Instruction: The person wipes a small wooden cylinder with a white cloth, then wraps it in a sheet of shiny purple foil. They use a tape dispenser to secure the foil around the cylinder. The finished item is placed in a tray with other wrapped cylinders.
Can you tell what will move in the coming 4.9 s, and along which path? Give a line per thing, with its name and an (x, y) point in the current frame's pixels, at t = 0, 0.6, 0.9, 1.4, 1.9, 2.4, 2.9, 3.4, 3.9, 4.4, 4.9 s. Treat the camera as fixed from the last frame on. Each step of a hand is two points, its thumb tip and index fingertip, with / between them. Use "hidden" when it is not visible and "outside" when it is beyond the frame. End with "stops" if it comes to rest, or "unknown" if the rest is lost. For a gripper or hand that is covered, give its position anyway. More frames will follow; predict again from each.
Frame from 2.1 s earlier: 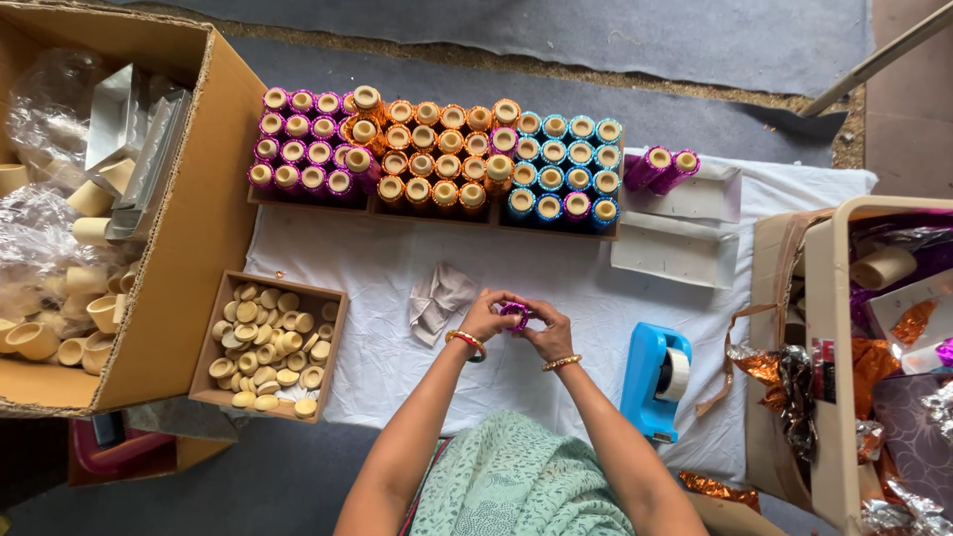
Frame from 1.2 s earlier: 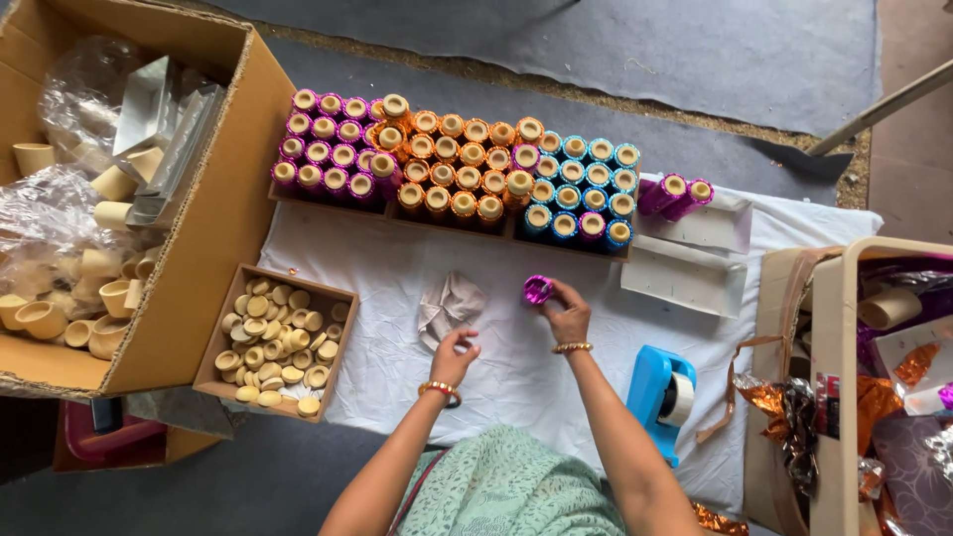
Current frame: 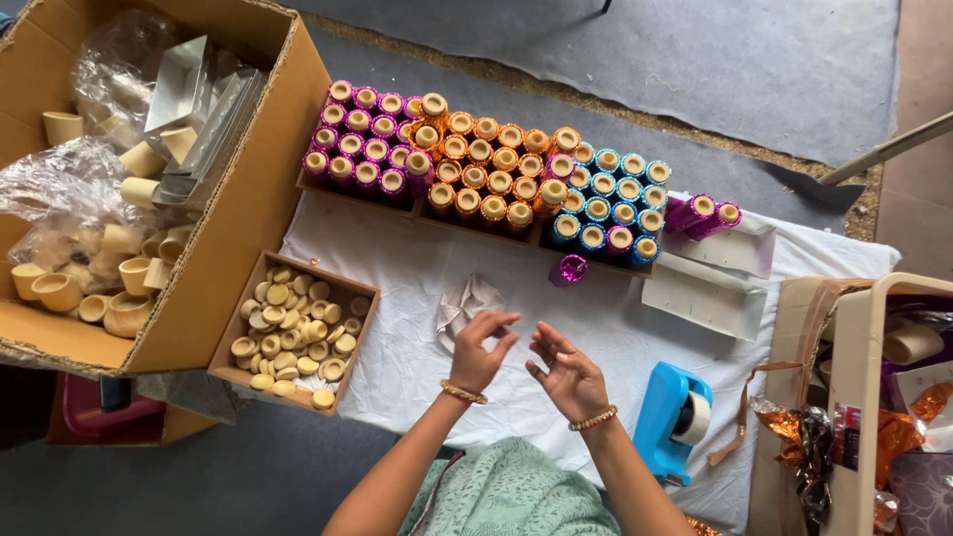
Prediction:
small white cloth: (468, 305) (468, 305) (468, 305) (468, 305) (461, 309) (490, 334) (511, 315) (525, 323) (524, 329) (515, 327) (515, 320)
small round wooden cap: hidden hidden hidden hidden hidden (416, 297) (467, 314) (511, 329) hidden hidden hidden
left hand: (517, 337)/(517, 317) (499, 313)/(503, 321) (507, 331)/(506, 328) (430, 316)/(435, 323) (366, 298)/(367, 290) (415, 298)/(409, 291) (513, 338)/(515, 323) (511, 336)/(514, 322) (510, 335)/(515, 319) (502, 335)/(510, 323) (513, 332)/(510, 317)
right hand: (563, 358)/(544, 325) (580, 349)/(525, 340) (592, 372)/(523, 332) (521, 354)/(522, 355) (470, 327)/(485, 278) (508, 350)/(498, 345) (530, 330)/(523, 312) (531, 348)/(527, 332) (528, 348)/(524, 336) (528, 337)/(521, 336) (522, 339)/(513, 322)

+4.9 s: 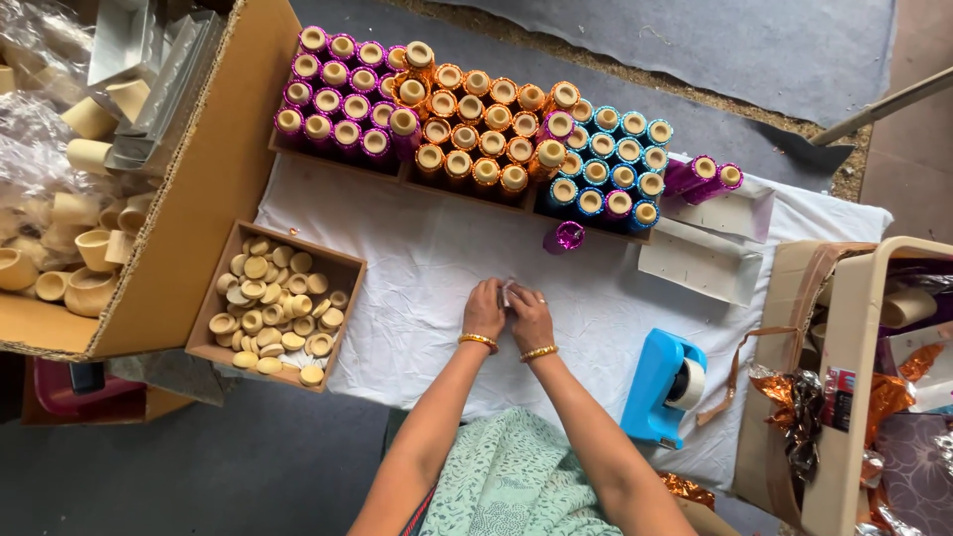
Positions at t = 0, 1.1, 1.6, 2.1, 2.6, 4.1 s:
small white cloth: (506, 292) (506, 284) (528, 282) (520, 308) (520, 289) (527, 309)
right hand: (512, 311)/(504, 294) (520, 294)/(514, 279) (529, 301)/(527, 288) (524, 320)/(523, 307) (516, 307)/(513, 291) (530, 324)/(529, 309)

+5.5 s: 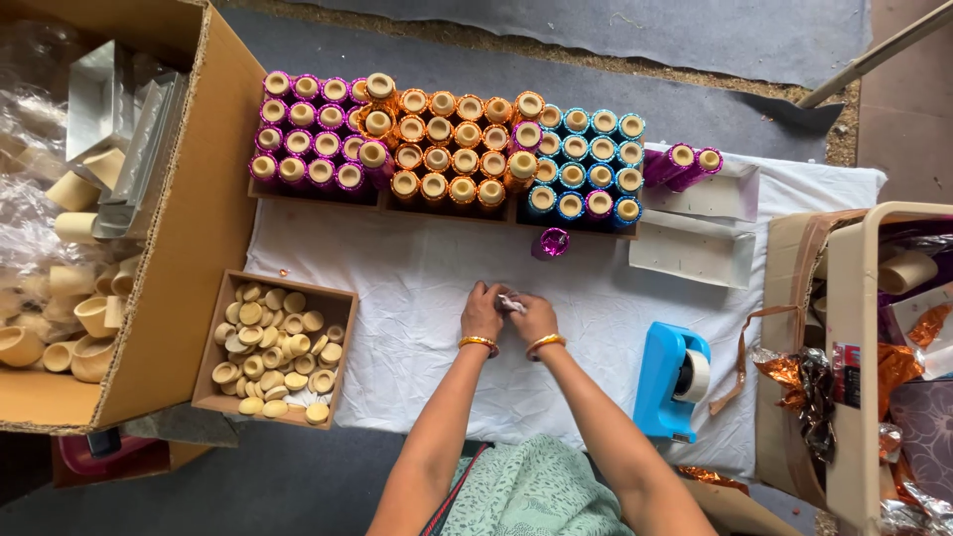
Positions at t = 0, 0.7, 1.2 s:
small white cloth: (511, 302) (532, 298) (519, 303)
right hand: (515, 310)/(512, 298) (533, 311)/(532, 299) (528, 313)/(524, 302)

